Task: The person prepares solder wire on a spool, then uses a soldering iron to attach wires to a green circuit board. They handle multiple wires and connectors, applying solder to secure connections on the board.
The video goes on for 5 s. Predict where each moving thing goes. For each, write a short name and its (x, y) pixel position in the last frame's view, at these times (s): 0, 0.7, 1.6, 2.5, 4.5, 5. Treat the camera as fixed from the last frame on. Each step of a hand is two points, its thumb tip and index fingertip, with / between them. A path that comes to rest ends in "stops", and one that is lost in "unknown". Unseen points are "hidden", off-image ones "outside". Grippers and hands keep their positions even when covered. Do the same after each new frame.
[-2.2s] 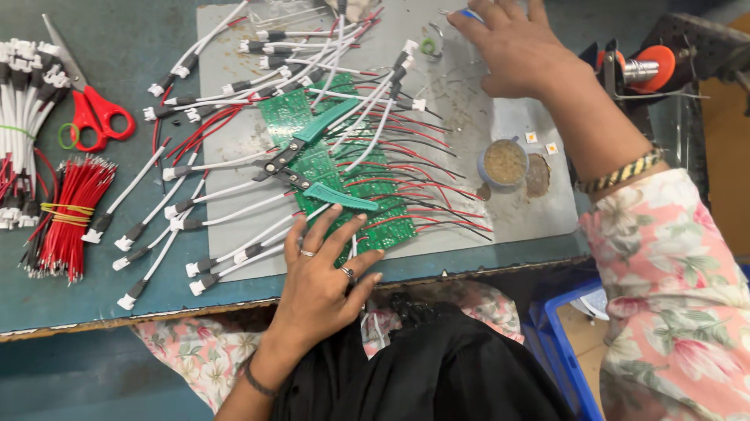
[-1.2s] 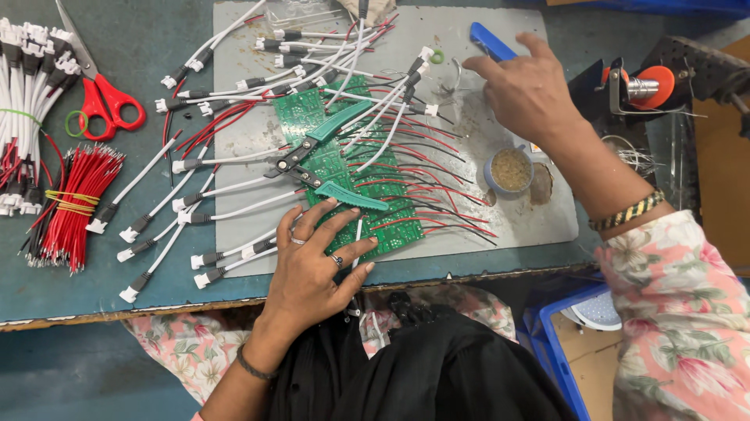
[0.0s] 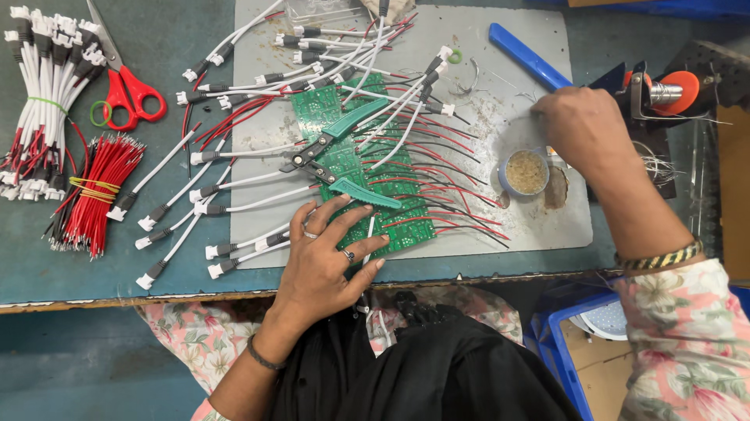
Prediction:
short curved piece of solder wire: (475, 74) (475, 74) (475, 74) (475, 74) (442, 77) (523, 40)
right hand: (546, 114)/(538, 112) (627, 104)/(630, 77) (572, 225)/(572, 172) (629, 189)/(648, 164) (443, 100)/(452, 88) (508, 64)/(513, 56)

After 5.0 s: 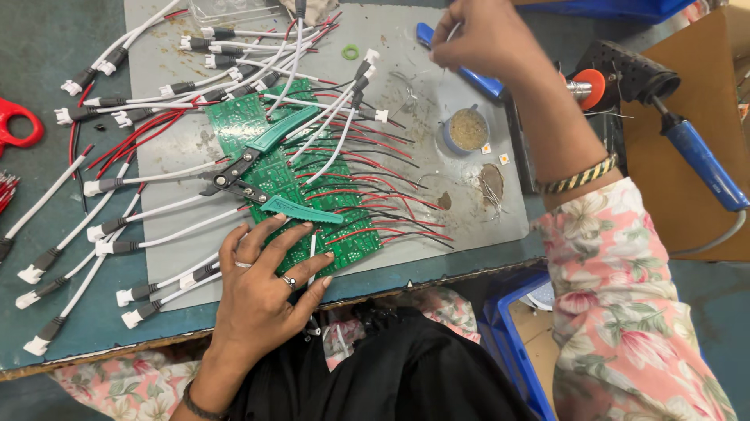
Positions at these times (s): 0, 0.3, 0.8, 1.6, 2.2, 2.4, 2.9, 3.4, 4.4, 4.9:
teal-handled wire stripper: (255, 178) (255, 178) (255, 178) (255, 178) (255, 178) (255, 178) (255, 178) (233, 181) (377, 11) (377, 11)
white connector cable: (150, 179) (150, 179) (150, 179) (150, 179) (150, 179) (150, 179) (150, 179) (150, 179) (150, 179) (172, 171)
short curved piece of solder wire: (452, 33) (440, 57) hidden hidden hidden hidden hidden hidden hidden hidden
left hand: (326, 280)/(327, 259) (328, 282)/(330, 261) (333, 284)/(335, 264) (333, 278)/(333, 258) (328, 284)/(329, 263) (319, 294)/(319, 263) (198, 291)/(198, 276) (220, 293)/(211, 274) (201, 229)/(189, 205) (216, 168)/(216, 161)
right hand: (439, 57)/(443, 48) (426, 75)/(434, 55) (421, 85)/(423, 83) (586, 147)/(589, 137) (589, 162)/(578, 151) (606, 181)/(595, 162) (434, 237)/(424, 228) (300, 226)/(285, 205) (413, 61)/(415, 42) (292, 309)/(266, 254)

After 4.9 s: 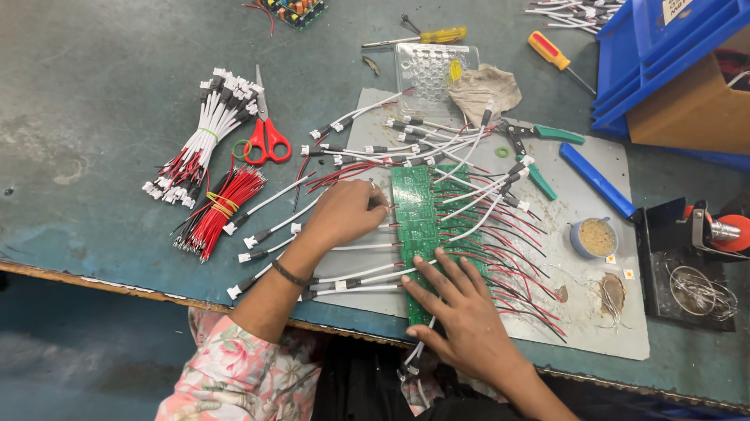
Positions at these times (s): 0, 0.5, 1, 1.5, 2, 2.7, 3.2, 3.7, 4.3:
blue soldering iron: outside outside outside outside outside (736, 385) outside outside outside
left hand: (383, 211)/(381, 208) (390, 210)/(391, 207) (374, 213)/(370, 209) (376, 211)/(373, 205) (381, 216)/(377, 216) (370, 220)/(369, 220) (368, 222)/(370, 218) (370, 226)/(371, 222) (375, 226)/(375, 223)
right hand: (408, 331)/(404, 279) (410, 327)/(409, 279) (503, 299)/(513, 278) outside outside outside/(740, 374) outside outside outside

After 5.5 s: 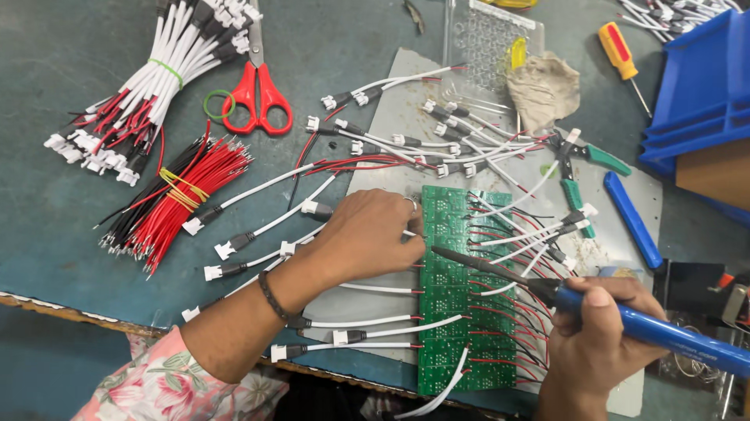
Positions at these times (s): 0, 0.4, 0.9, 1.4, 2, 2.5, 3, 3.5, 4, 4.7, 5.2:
blue soldering iron: (586, 304) (572, 297) (570, 299) (569, 296) (572, 299) (576, 298) (601, 292) (593, 296) (571, 300) (543, 301) (536, 297)
right hand: (602, 295)/(590, 303) (581, 284)/(571, 295) (578, 286)/(569, 295) (579, 284)/(570, 292) (581, 284)/(575, 289) (592, 285)/(588, 292) (630, 284)/(617, 289) (623, 298)/(630, 291) (588, 298)/(608, 293) (545, 291)/(549, 296) (538, 288)/(539, 281)

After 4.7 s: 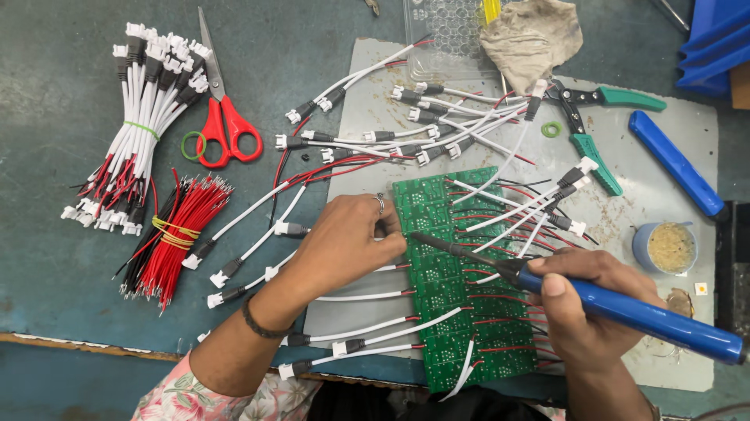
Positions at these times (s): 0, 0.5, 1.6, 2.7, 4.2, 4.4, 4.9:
blue soldering iron: (551, 288) (542, 284) (545, 254) (558, 251) (574, 247) (587, 233) (588, 216)
white connector cable: (342, 236) (340, 236) (336, 236) (338, 234) (339, 242) (334, 236) (325, 242)
left hand: (397, 240)/(390, 236) (398, 240)/(388, 236) (394, 239)/(384, 235) (397, 238)/(386, 236) (400, 242)/(387, 235) (398, 238)/(387, 229) (269, 177)/(256, 165)
right hand: (549, 276)/(559, 279) (540, 274)/(545, 264) (547, 236)/(538, 234) (556, 229)/(542, 230) (598, 235)/(580, 238) (614, 231)/(593, 236) (609, 213)/(589, 216)

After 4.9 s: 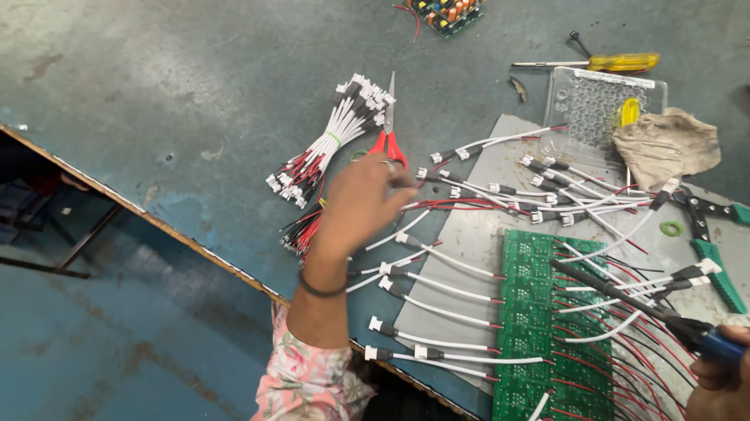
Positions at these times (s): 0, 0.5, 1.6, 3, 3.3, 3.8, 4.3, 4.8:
blue soldering iron: (708, 340) (710, 350) (649, 315) outside outside outside outside outside
white connector cable: (393, 212) (379, 209) (497, 275) outside outside outside stops
left hand: (416, 201)/(408, 191) (401, 199)/(393, 192) (522, 302)/(522, 291) (743, 353)/(735, 345) (742, 353)/(738, 346) outside stops
right hand: (736, 343)/(709, 342) outside/(726, 356) (589, 330)/(637, 319) outside outside outside outside outside

